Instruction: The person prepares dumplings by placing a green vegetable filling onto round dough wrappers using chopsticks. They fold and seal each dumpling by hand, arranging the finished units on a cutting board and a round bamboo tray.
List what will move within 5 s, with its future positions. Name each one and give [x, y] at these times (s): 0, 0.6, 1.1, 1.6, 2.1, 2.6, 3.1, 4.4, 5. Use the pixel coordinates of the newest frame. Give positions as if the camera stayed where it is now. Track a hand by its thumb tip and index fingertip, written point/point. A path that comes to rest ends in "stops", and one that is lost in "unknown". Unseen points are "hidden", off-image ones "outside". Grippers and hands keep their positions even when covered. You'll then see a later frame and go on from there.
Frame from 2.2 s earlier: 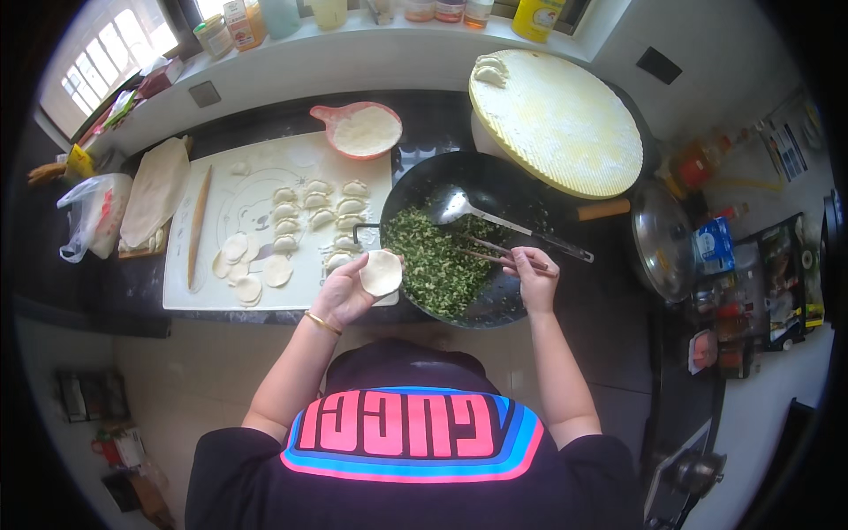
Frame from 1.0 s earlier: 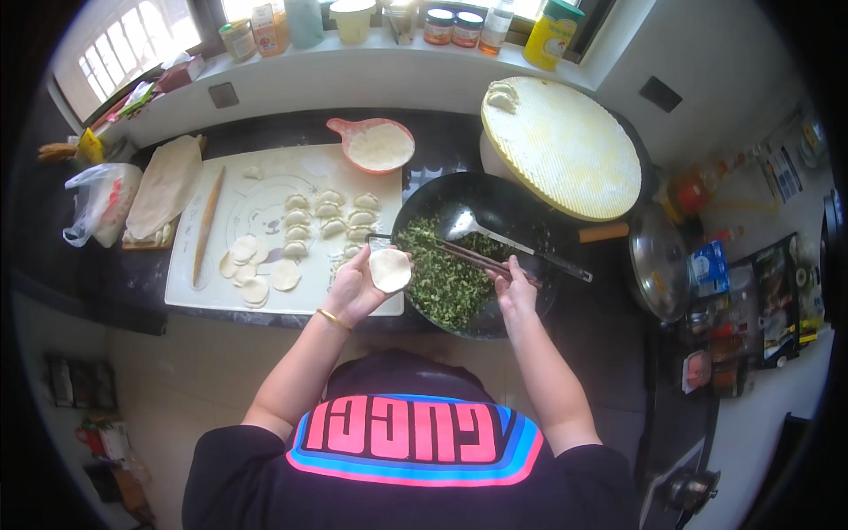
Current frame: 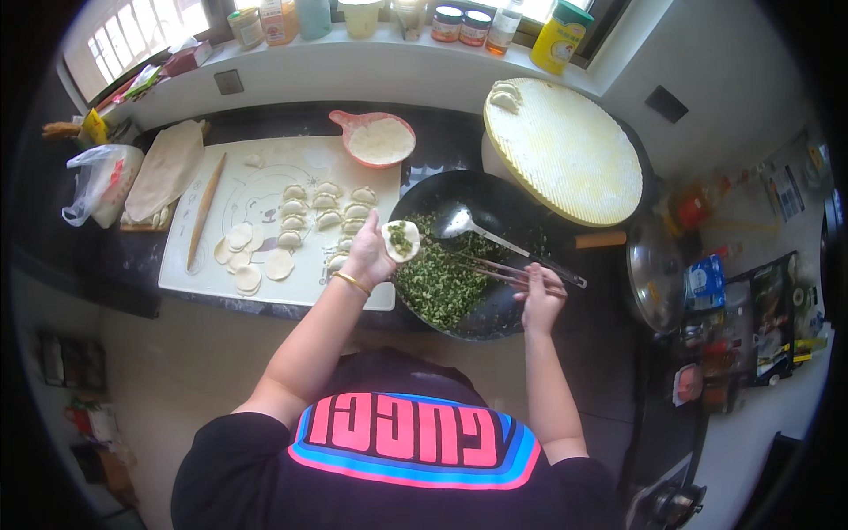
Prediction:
pair of brown chopsticks: [505, 272] [485, 270] [511, 264] [483, 283] [512, 265] [527, 279] [505, 273] [509, 258] [504, 254]
dough wrapper dumpling: [400, 240] [386, 238] [427, 245] [427, 244] [428, 251] [414, 252] [428, 259] stops
left hand: [372, 209]/[408, 217] [350, 212]/[389, 216] [396, 215]/[434, 224] [397, 213]/[435, 224] [398, 217]/[435, 230] [386, 220]/[420, 233] [403, 222]/[440, 241] stops
right hand: [535, 265]/[529, 267] [515, 261]/[507, 268] [549, 265]/[539, 269] [506, 312]/[511, 304] [565, 258]/[551, 265] [553, 266]/[541, 271] [553, 257]/[538, 265] [560, 236]/[545, 247] [551, 236]/[537, 246]

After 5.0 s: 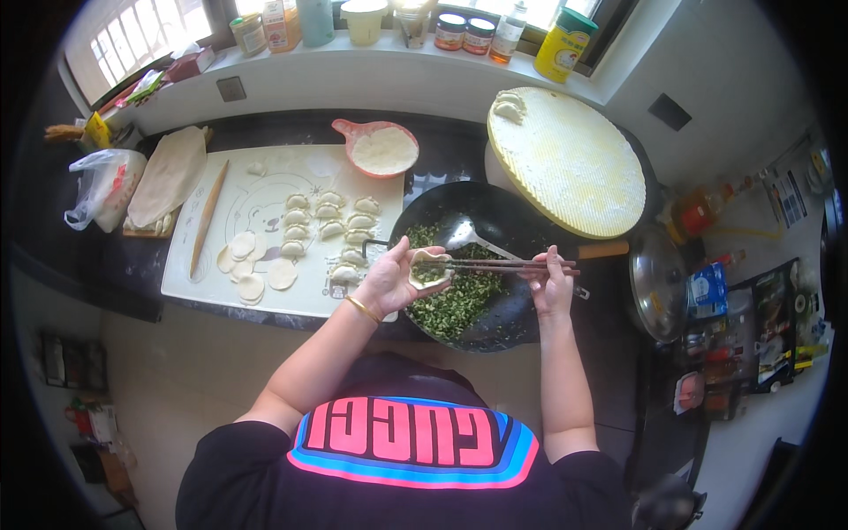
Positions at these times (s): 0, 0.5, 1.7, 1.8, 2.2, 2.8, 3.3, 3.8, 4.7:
pair of brown chopsticks: [506, 266] [508, 268] [455, 326] stops
dough wrapper dumpling: [428, 270] [407, 263] [430, 273] [431, 272] [428, 280] [436, 276] [450, 276] stops
left hand: [404, 236]/[441, 249] [383, 234]/[416, 243] [425, 271]/[447, 258] [428, 279]/[448, 258] [422, 269]/[446, 264] [430, 249]/[461, 259] [447, 264]/[446, 259] [455, 291]/[461, 263] [455, 297]/[462, 267]
right hand: [554, 249]/[540, 259] [540, 265]/[531, 270] [440, 290]/[442, 286] [440, 287]/[443, 285] [442, 280]/[444, 272] [453, 279]/[457, 272] [468, 272]/[473, 271] [476, 277]/[480, 269] [477, 285]/[478, 281]

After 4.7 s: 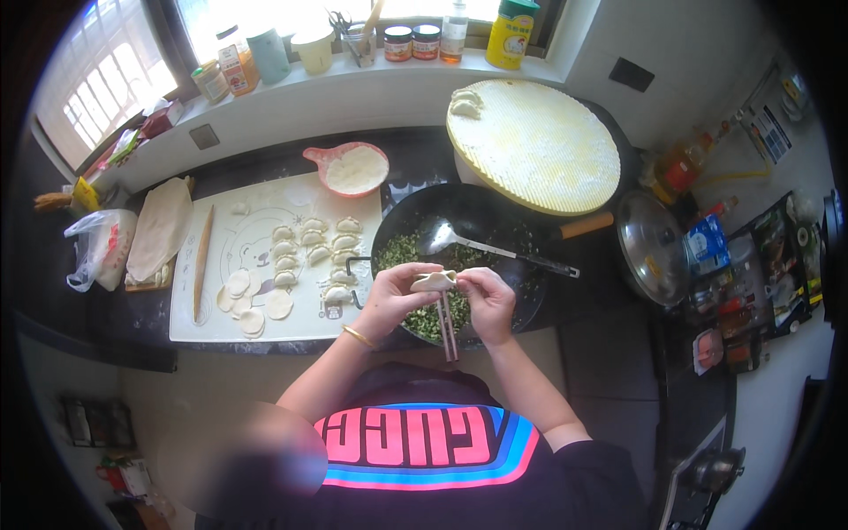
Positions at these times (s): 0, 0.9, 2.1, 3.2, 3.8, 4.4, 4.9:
left hand: [437, 298]/[440, 268] [437, 296]/[442, 265] [442, 291]/[438, 251] [442, 290]/[443, 257] [442, 296]/[443, 282] [440, 299]/[435, 251] [436, 292]/[423, 250]
right hand: [459, 283]/[459, 279] [456, 282]/[457, 277] [441, 278]/[441, 272] [446, 269]/[446, 265] [437, 273]/[437, 268] stops

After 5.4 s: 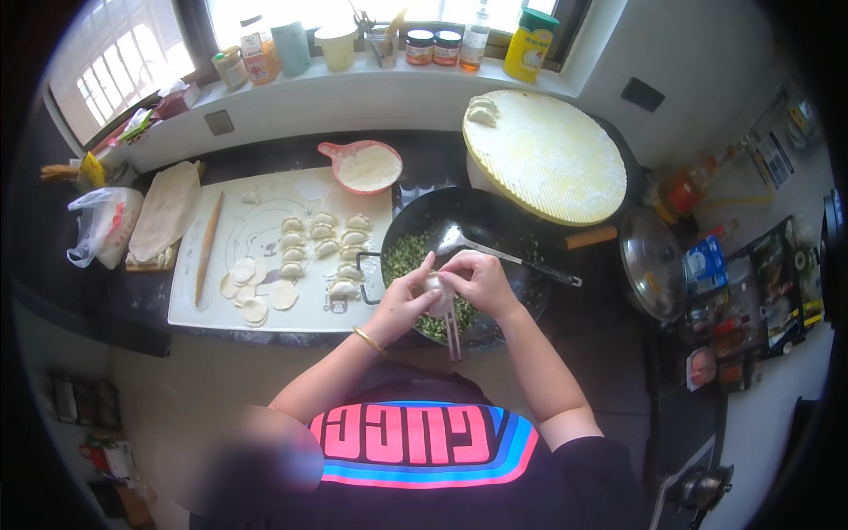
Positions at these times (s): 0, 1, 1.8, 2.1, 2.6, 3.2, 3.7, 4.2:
left hand: [438, 295]/[432, 256] [440, 295]/[441, 264] [437, 292]/[438, 266] [440, 294]/[440, 268] [439, 295]/[440, 269] [443, 297]/[445, 268] [443, 302]/[445, 271] [434, 297]/[440, 278]

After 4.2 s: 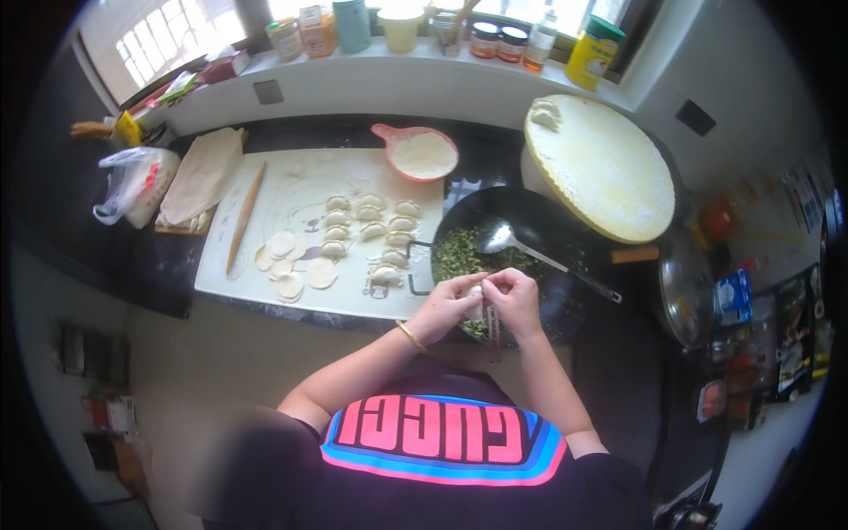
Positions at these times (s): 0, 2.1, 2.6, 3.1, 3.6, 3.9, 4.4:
dough wrapper dumpling: [473, 295] [361, 259] stops
folded crescent dumpling: [386, 276] [384, 279] [401, 282] [385, 293] [373, 287] [519, 204] [578, 111]
left hand: [482, 296]/[488, 276] [359, 296]/[360, 282] [359, 298]/[362, 287] [358, 298]/[364, 287] [358, 298]/[364, 286] [365, 293]/[366, 282] [360, 299]/[361, 285]
right hand: [484, 283]/[487, 283] [382, 287]/[391, 269] [391, 292]/[397, 273] [386, 301]/[392, 285] [366, 283]/[366, 278] [509, 197]/[508, 190] [567, 120]/[576, 111]

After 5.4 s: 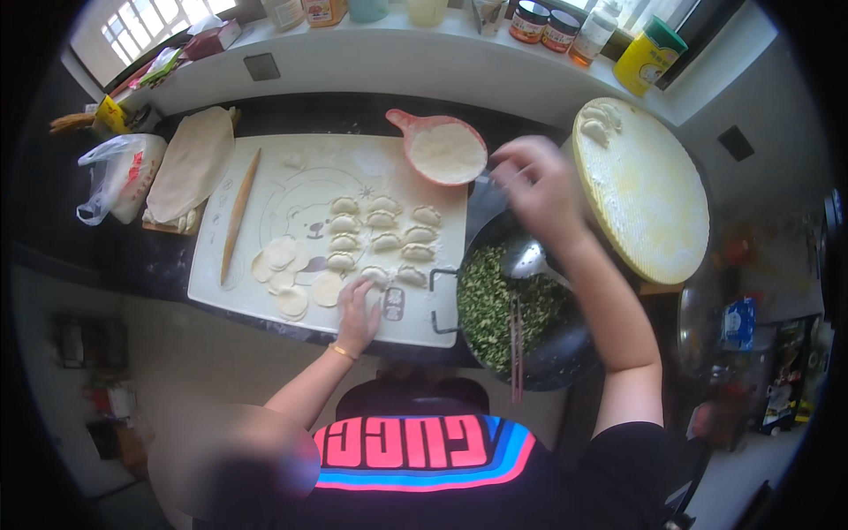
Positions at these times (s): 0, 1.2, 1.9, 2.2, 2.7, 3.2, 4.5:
dough wrapper dumpling: [375, 277] [375, 277] [386, 256] [532, 185] [595, 146] stops
folded crescent dumpling: [412, 276] [483, 245] [621, 183] [640, 216] [671, 254] [648, 160] [615, 118]
left hand: [379, 306]/[375, 281] [451, 261]/[458, 222] [392, 263]/[393, 254] [534, 184]/[539, 179] [592, 154]/[599, 138] [588, 151]/[588, 124] [596, 191]/[593, 180]
right hand: [506, 169]/[507, 156] [480, 252]/[485, 229] [611, 187]/[619, 171] [628, 216]/[634, 202] [655, 253]/[661, 237] [638, 162]/[642, 154] [701, 238]/[715, 238]

